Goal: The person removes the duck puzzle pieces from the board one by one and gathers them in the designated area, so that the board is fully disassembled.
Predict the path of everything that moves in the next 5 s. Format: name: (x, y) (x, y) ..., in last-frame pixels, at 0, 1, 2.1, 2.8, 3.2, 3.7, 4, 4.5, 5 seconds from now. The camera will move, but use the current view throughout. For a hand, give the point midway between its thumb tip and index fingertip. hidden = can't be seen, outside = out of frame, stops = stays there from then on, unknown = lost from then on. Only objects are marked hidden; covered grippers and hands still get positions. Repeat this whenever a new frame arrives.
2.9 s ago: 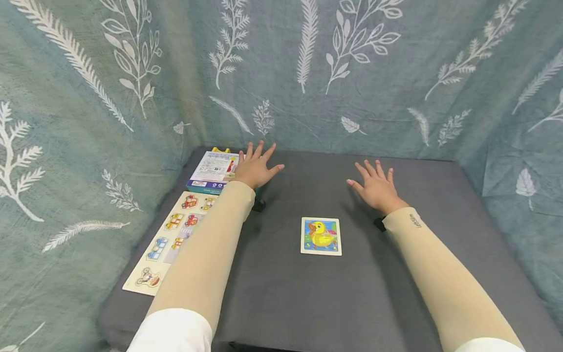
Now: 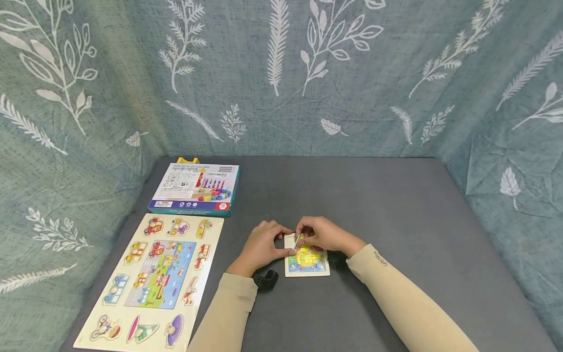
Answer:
blue corner puzzle piece with orange beak: (298, 240) (297, 239) (327, 205) (336, 202) (342, 200) stops
yellow duck head puzzle piece: (306, 242) (306, 242) (306, 242) (306, 242) (303, 243) (303, 240) (302, 238) (358, 198) (355, 200)
right hand: (286, 239) (286, 239) (314, 203) (309, 202) (284, 244) (287, 240) (287, 235) (340, 199) (339, 198)

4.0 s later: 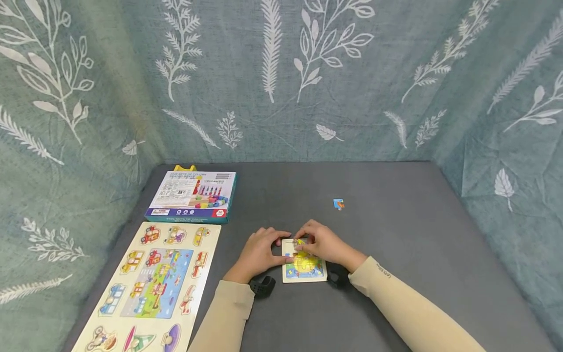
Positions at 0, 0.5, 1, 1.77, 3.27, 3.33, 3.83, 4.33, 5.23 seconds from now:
yellow duck head puzzle piece: (300, 242) (355, 202) stops
blue corner puzzle piece with green and pink patches: (315, 246) (315, 246) (315, 246) (315, 246) (335, 221) (348, 210) (370, 201) stops
blue, orange and yellow edge puzzle piece: (294, 259) (294, 259) (294, 259) (294, 259) (294, 259) (294, 259) (294, 259) (294, 259) (306, 244)
right hand: (285, 239) (337, 202) (336, 202) (326, 202) (321, 220) (332, 211) (355, 203) (283, 256) (298, 239)

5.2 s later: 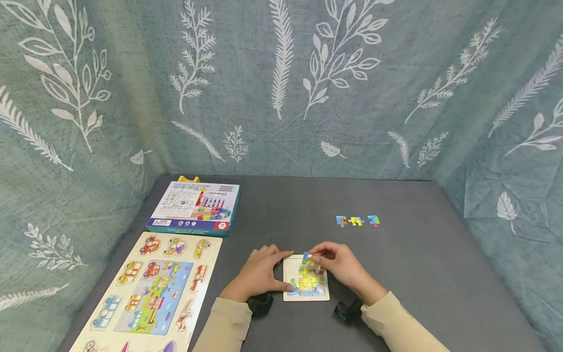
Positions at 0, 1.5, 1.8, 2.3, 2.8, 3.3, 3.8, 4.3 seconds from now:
blue, orange and yellow edge puzzle piece: (309, 259) (345, 240) stops
yellow cross-shaped puzzle piece: (306, 277) (305, 275) (307, 273) (360, 239) stops
right hand: (301, 254) (290, 276) (293, 272) (344, 231) (346, 238) (315, 251) (302, 275) (301, 272)

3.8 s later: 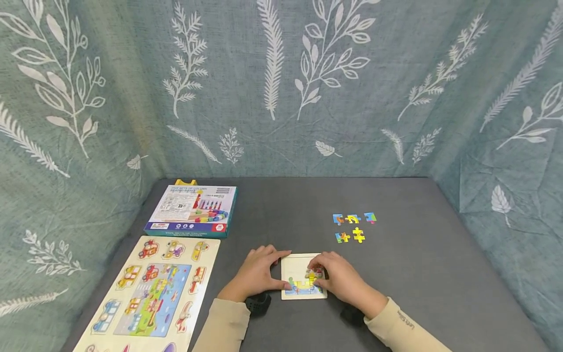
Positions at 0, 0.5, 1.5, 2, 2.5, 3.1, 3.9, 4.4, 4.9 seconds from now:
pink and yellow edge puzzle piece: (313, 275) (311, 275) (311, 274) (312, 274) (316, 262) (372, 237) (374, 237) stops
left hand: (281, 265) (281, 265) (281, 265) (293, 282) (297, 284) (296, 285) (282, 258) (271, 253) (273, 254)
right hand: (300, 274) (299, 270) (298, 269) (297, 268) (305, 255) (360, 232) (358, 229) (281, 280) (277, 286)

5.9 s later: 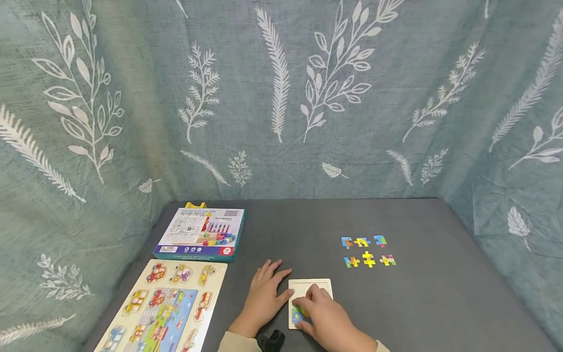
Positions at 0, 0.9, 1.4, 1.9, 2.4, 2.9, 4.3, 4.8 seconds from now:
blue corner puzzle piece with green tab: (297, 315) (299, 317) (315, 297) (356, 284) stops
yellow and blue edge puzzle piece: hidden hidden (312, 318) (312, 318) (312, 318) (310, 315) (372, 277) (373, 284)
right hand: (283, 312) (290, 313) (306, 291) (339, 277) (332, 281) (292, 312) (355, 272) (357, 277)

